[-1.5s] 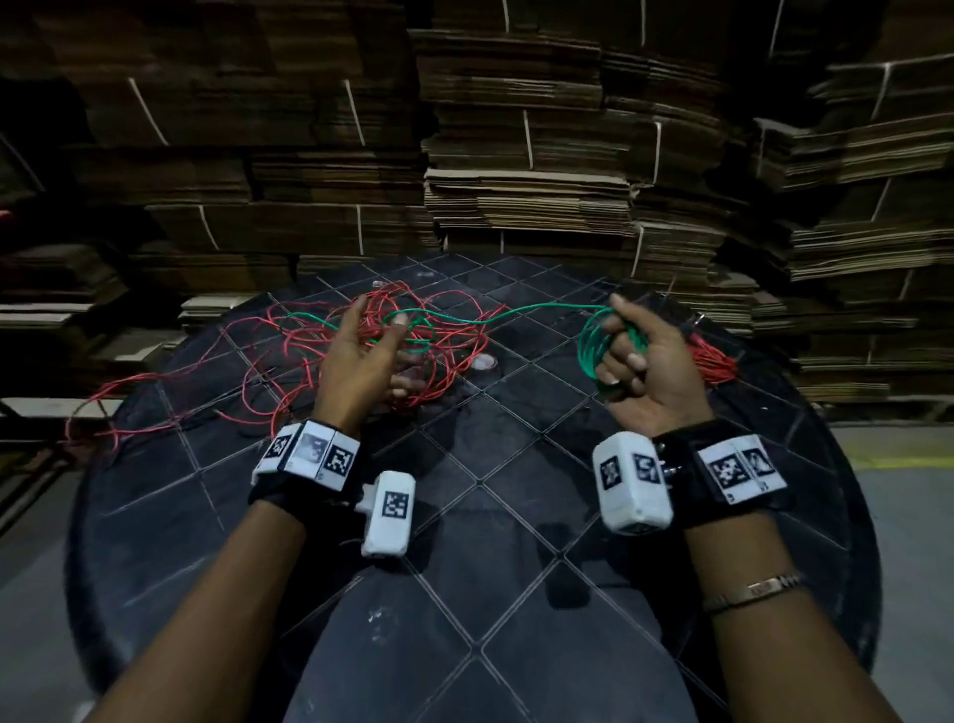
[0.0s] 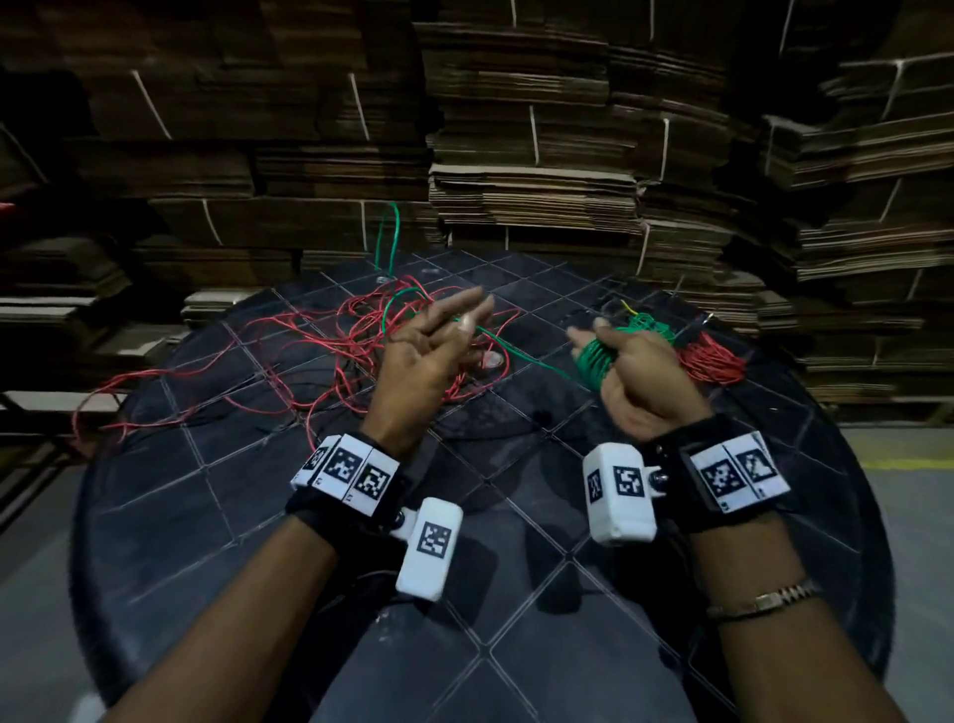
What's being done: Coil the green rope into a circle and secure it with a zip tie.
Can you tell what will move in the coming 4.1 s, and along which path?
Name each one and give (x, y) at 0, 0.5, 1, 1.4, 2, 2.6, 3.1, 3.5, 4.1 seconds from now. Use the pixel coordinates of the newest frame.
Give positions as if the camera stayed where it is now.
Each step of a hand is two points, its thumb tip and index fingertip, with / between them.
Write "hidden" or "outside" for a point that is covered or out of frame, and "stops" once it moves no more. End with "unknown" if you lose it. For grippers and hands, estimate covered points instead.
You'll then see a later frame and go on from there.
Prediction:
green rope: (595, 361) (510, 420) (614, 347) (555, 390) (590, 374) (664, 324) (521, 407) (539, 409) (686, 338)
left hand: (466, 328)/(474, 300) (446, 313)/(436, 281) (416, 309)/(394, 278) (493, 319)/(513, 297) (464, 336)/(423, 286) (463, 359)/(464, 329) (441, 307)/(430, 280) (350, 288)/(368, 298) (382, 287)/(420, 338)
right hand: (584, 331)/(574, 328) (478, 377)/(479, 445) (625, 284)/(609, 339) (538, 330)/(527, 400) (601, 302)/(597, 415) (692, 288)/(662, 273) (484, 386)/(485, 437) (509, 367)/(524, 424) (715, 303)/(700, 280)

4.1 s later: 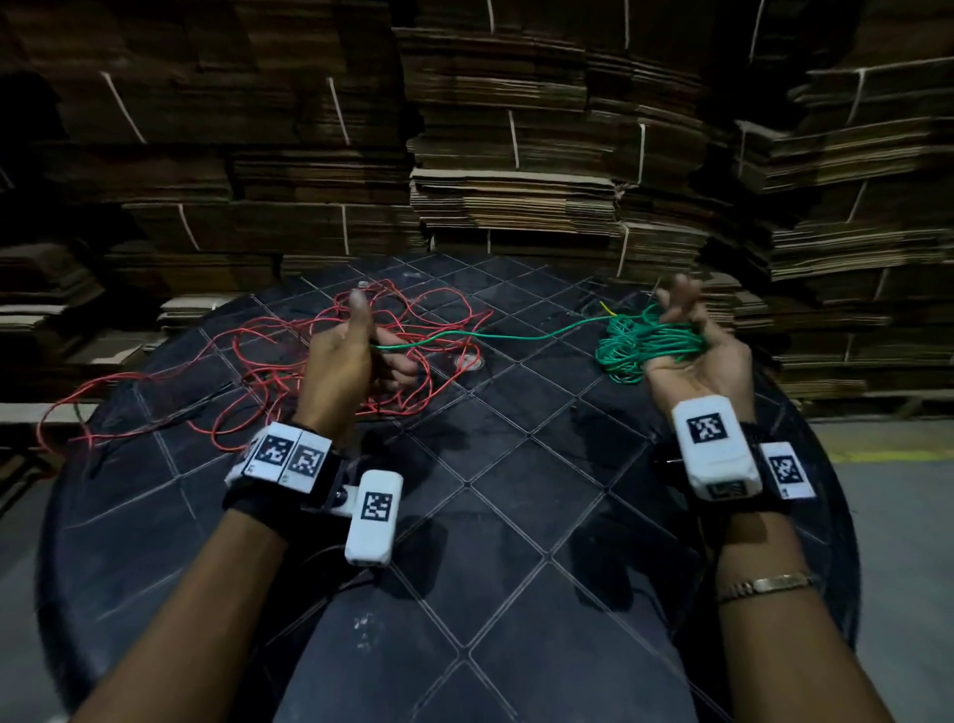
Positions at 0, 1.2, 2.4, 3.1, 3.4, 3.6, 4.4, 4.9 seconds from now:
green rope: (659, 338) (554, 362) (520, 399) (593, 338) (493, 407) (492, 402) (509, 396) (510, 398)
left hand: (359, 292)/(398, 342) (418, 329)/(441, 355) (382, 296)/(410, 320) (451, 333)/(488, 370) (407, 303)/(446, 318) (441, 326)/(465, 331) (459, 366)/(499, 357) (487, 352)/(526, 378)
right hand: (687, 304)/(673, 282) (568, 294)/(530, 355) (513, 332)/(488, 429) (607, 300)/(565, 299) (479, 359)/(445, 404) (481, 332)/(437, 409) (524, 308)/(463, 400) (512, 315)/(480, 412)

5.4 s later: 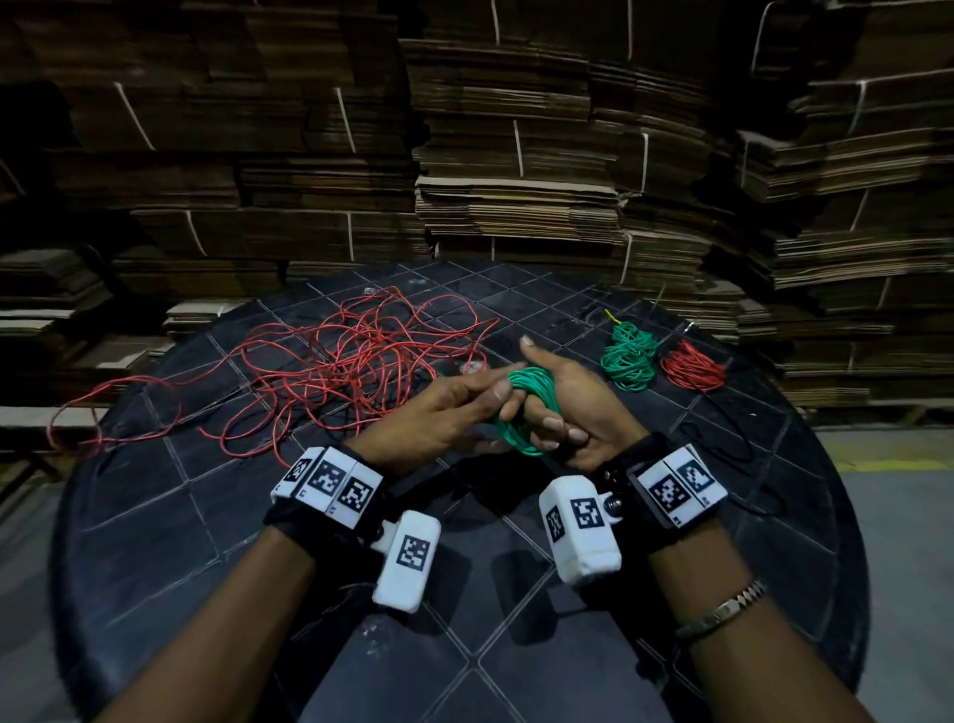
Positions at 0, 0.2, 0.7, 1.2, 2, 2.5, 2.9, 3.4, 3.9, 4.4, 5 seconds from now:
green rope: (528, 408) (523, 407) (507, 399) (494, 400) (509, 403) (519, 411) (485, 392) (439, 359) (453, 364) (475, 352) (473, 355)
black zip tie: hidden hidden hidden hidden hidden hidden (621, 442) (473, 381) (488, 387) (478, 381) (494, 373)
left hand: (501, 381)/(531, 370) (499, 382)/(526, 370) (483, 377)/(495, 363) (476, 379)/(487, 369) (489, 379)/(499, 367) (497, 382)/(507, 371) (464, 368)/(473, 357) (417, 340)/(415, 323) (436, 344)/(431, 326) (457, 352)/(453, 331) (457, 348)/(456, 323)
right hand: (523, 335)/(495, 402) (516, 335)/(484, 398) (521, 334)/(509, 360) (498, 377)/(484, 378) (642, 396)/(661, 402) (676, 474)/(703, 471) (602, 387)/(601, 389) (470, 375)/(467, 371) (465, 387)/(457, 391) (469, 363)/(468, 365) (486, 374)/(506, 357)

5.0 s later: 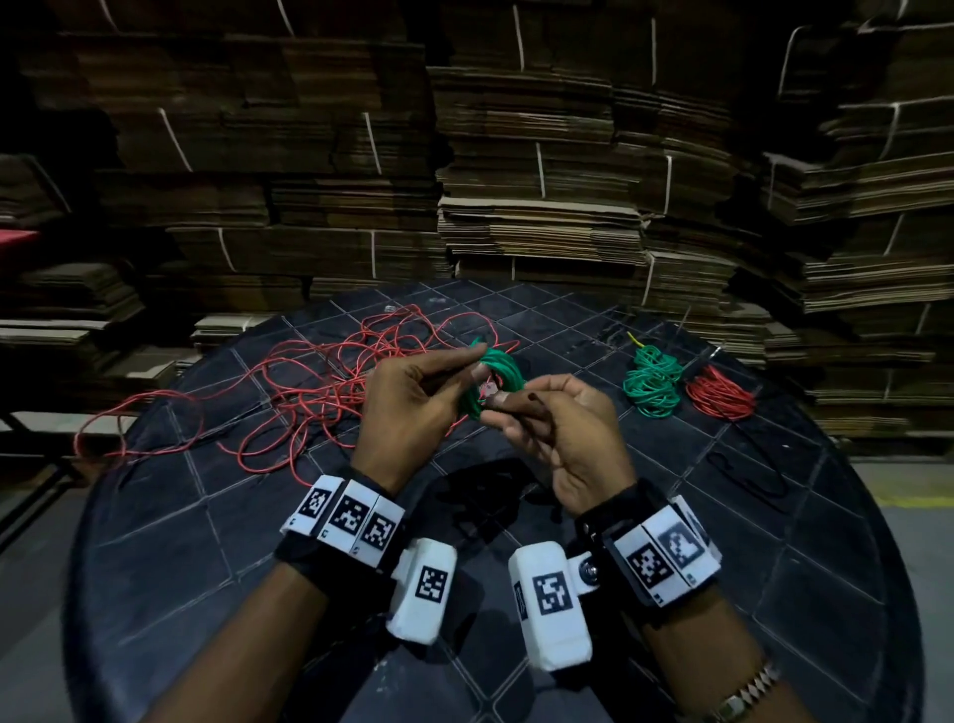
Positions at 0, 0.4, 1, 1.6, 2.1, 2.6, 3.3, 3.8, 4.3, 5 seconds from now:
green rope: (493, 379) (489, 392) (487, 384) (492, 393) (497, 395) (490, 398) (473, 407) (493, 421) (497, 416) (472, 414)
black zip tie: (514, 398) (498, 391) (498, 397) (509, 398) (514, 403) (518, 407) (484, 396) (511, 416) (512, 414) (488, 388)
left hand: (478, 371)/(477, 346) (478, 378)/(486, 349) (476, 373)/(485, 349) (489, 383)/(493, 360) (492, 388)/(490, 369) (490, 387)/(483, 369) (472, 387)/(465, 366) (492, 401)/(491, 381) (494, 408)/(490, 373) (475, 398)/(468, 372)
right hand: (507, 399)/(527, 382) (496, 391)/(515, 371) (493, 377)/(513, 360) (506, 361)/(519, 362) (505, 368)/(520, 370) (504, 375)/(516, 377) (501, 386)/(501, 372) (504, 403)/(517, 385) (504, 397)/(526, 387) (518, 354)/(491, 386)

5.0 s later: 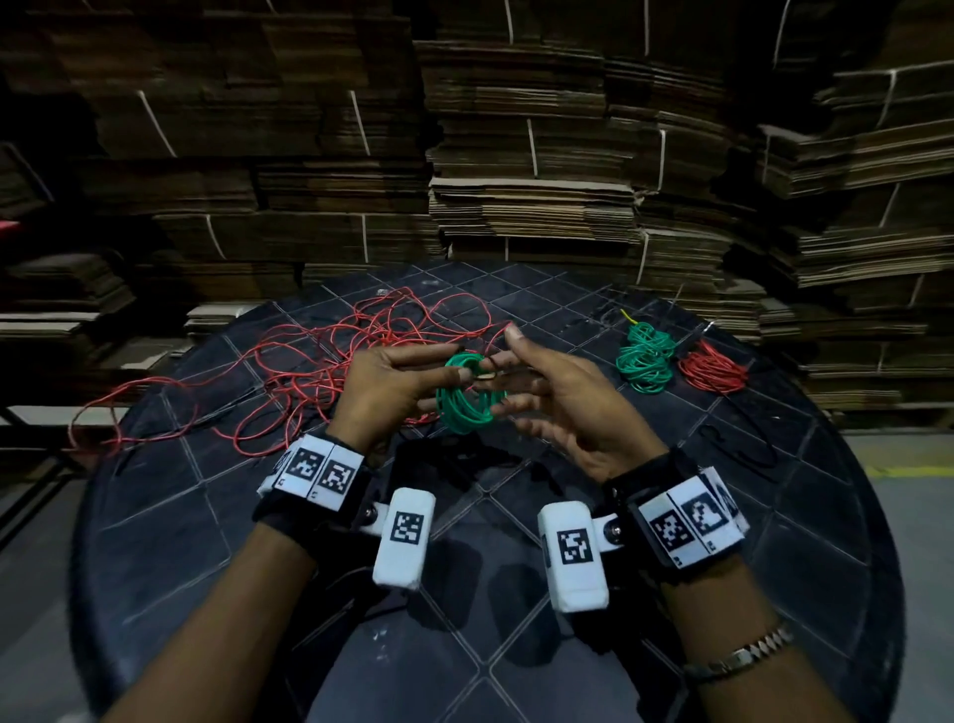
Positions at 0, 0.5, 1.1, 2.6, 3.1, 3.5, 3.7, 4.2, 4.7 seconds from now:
green rope: (465, 392) (457, 383) (466, 380) (487, 402) (487, 401) (485, 401) (488, 402) (496, 407) (496, 409)
black zip tie: (480, 365) (443, 341) (499, 351) (500, 359) stops
left hand: (467, 376)/(459, 350) (453, 367)/(442, 342) (460, 365)/(451, 338) (485, 393)/(482, 357) (485, 392)/(482, 358) (485, 393)/(480, 359) (487, 391)/(484, 357) (496, 398)/(494, 358) (496, 401)/(496, 360)
right hand: (508, 330)/(483, 363) (489, 388)/(481, 354) (526, 358)/(525, 354) (510, 366)/(508, 362) (512, 365)/(511, 361) (511, 365)/(511, 359) (508, 366)/(507, 361) (506, 379)/(520, 368) (508, 368)/(515, 360)

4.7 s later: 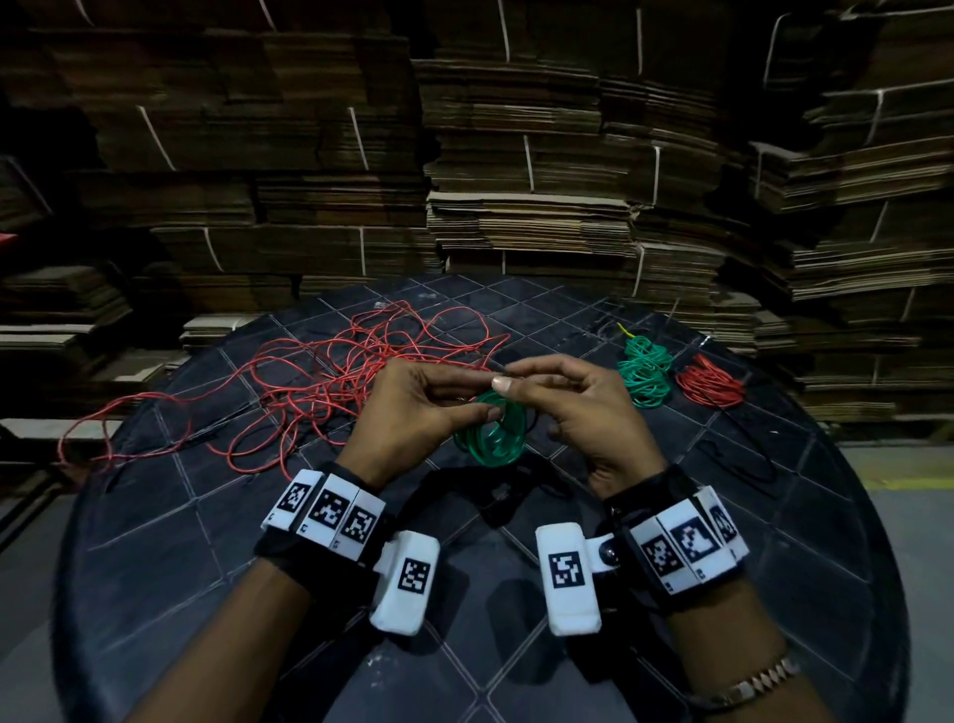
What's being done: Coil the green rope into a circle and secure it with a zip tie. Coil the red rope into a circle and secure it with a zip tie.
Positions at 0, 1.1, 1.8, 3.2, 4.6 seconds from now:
green rope: (493, 425) (490, 431) (504, 438) (503, 417) (634, 352)
black zip tie: (502, 374) (498, 366) (555, 338) (486, 331) hidden
left hand: (494, 417)/(494, 376) (485, 411)/(494, 377) (495, 418)/(508, 390) (487, 391)/(491, 376) (384, 357)/(385, 351)
right hand: (506, 384)/(513, 375) (507, 378)/(506, 364) (528, 364)/(535, 364) (517, 399)/(523, 412) (488, 361)/(488, 369)

